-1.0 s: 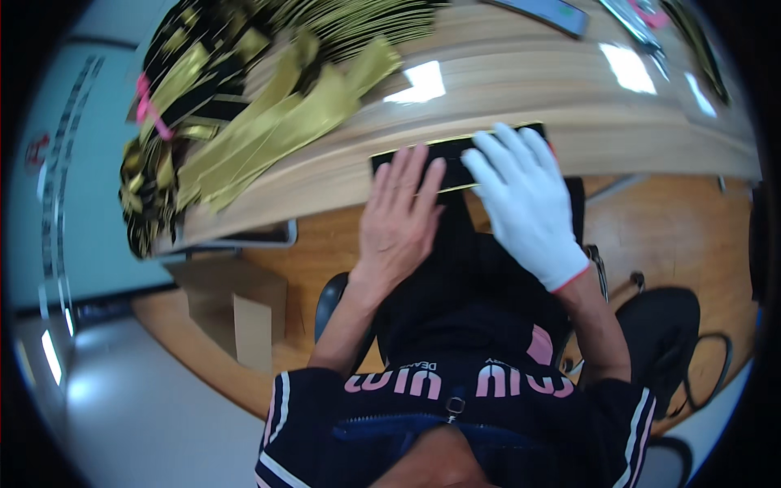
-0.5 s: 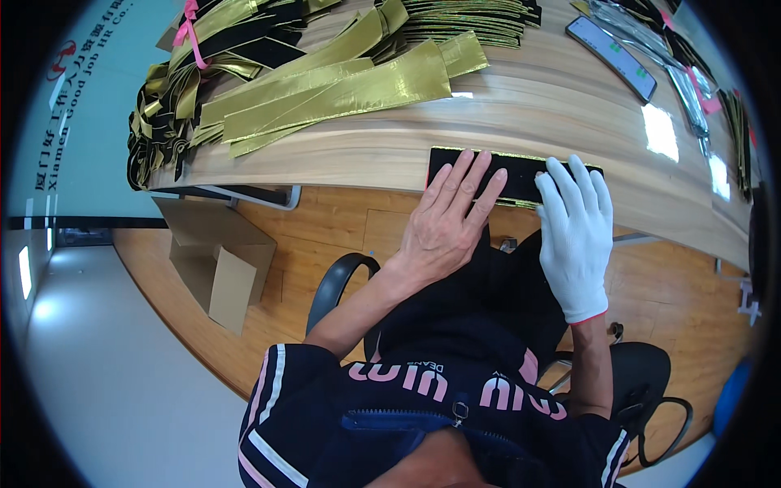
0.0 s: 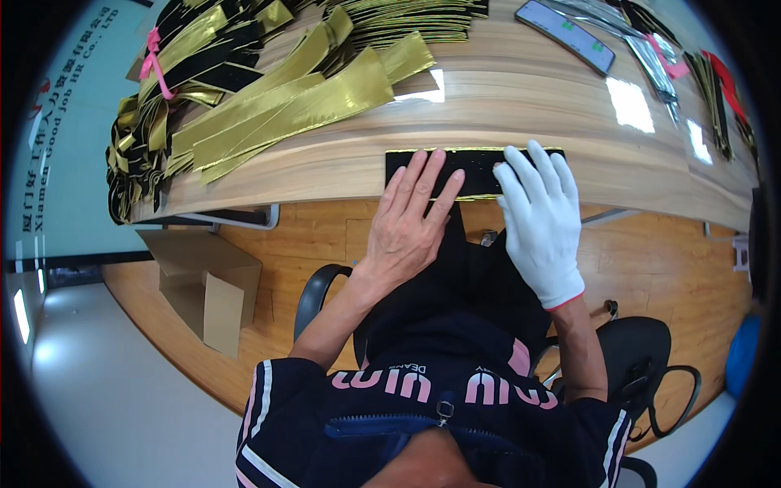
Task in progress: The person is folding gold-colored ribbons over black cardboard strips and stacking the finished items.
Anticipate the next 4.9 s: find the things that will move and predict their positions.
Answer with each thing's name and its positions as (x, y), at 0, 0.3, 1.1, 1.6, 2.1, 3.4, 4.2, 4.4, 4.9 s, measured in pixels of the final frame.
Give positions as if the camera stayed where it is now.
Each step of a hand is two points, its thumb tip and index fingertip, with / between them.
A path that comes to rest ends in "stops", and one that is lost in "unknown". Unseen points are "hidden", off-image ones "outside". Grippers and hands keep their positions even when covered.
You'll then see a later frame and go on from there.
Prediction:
left hand: (440, 219)/(459, 171) (434, 219)/(451, 172) (433, 220)/(457, 177) (433, 217)/(463, 179) (434, 215)/(463, 177) (443, 216)/(472, 181) (382, 168)/(379, 146) (392, 165)/(388, 146) (395, 162)/(389, 144)
right hand: (505, 200)/(504, 167) (493, 204)/(494, 169) (470, 212)/(486, 170) (491, 218)/(503, 172) (507, 210)/(527, 159) (546, 202)/(552, 158) unknown

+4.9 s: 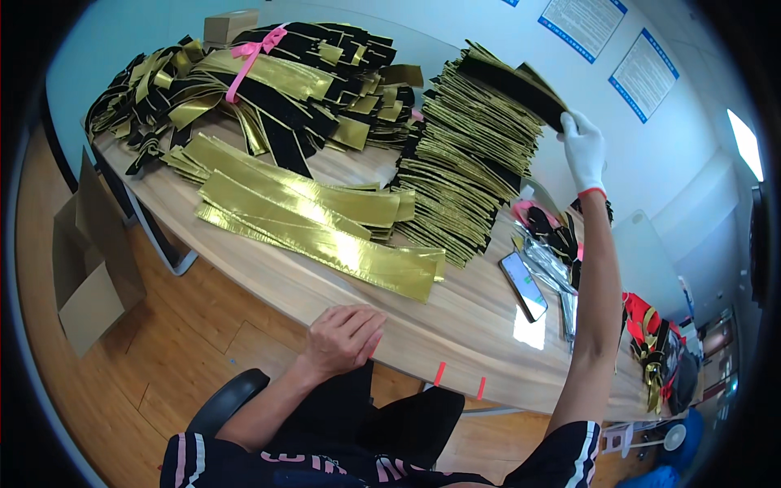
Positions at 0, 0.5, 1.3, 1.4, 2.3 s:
long flat gold ribbon: (315, 238) (315, 238) (315, 238) (306, 236) (401, 338)
left hand: (380, 331)/(382, 316) (376, 336)/(382, 319) (376, 329)/(383, 314) (376, 329)/(382, 314) (373, 364)/(386, 352)
right hand: (563, 113)/(564, 109) (548, 89)/(556, 84) (412, 284)/(411, 241) (398, 309)/(394, 264) (517, 358)/(514, 346)

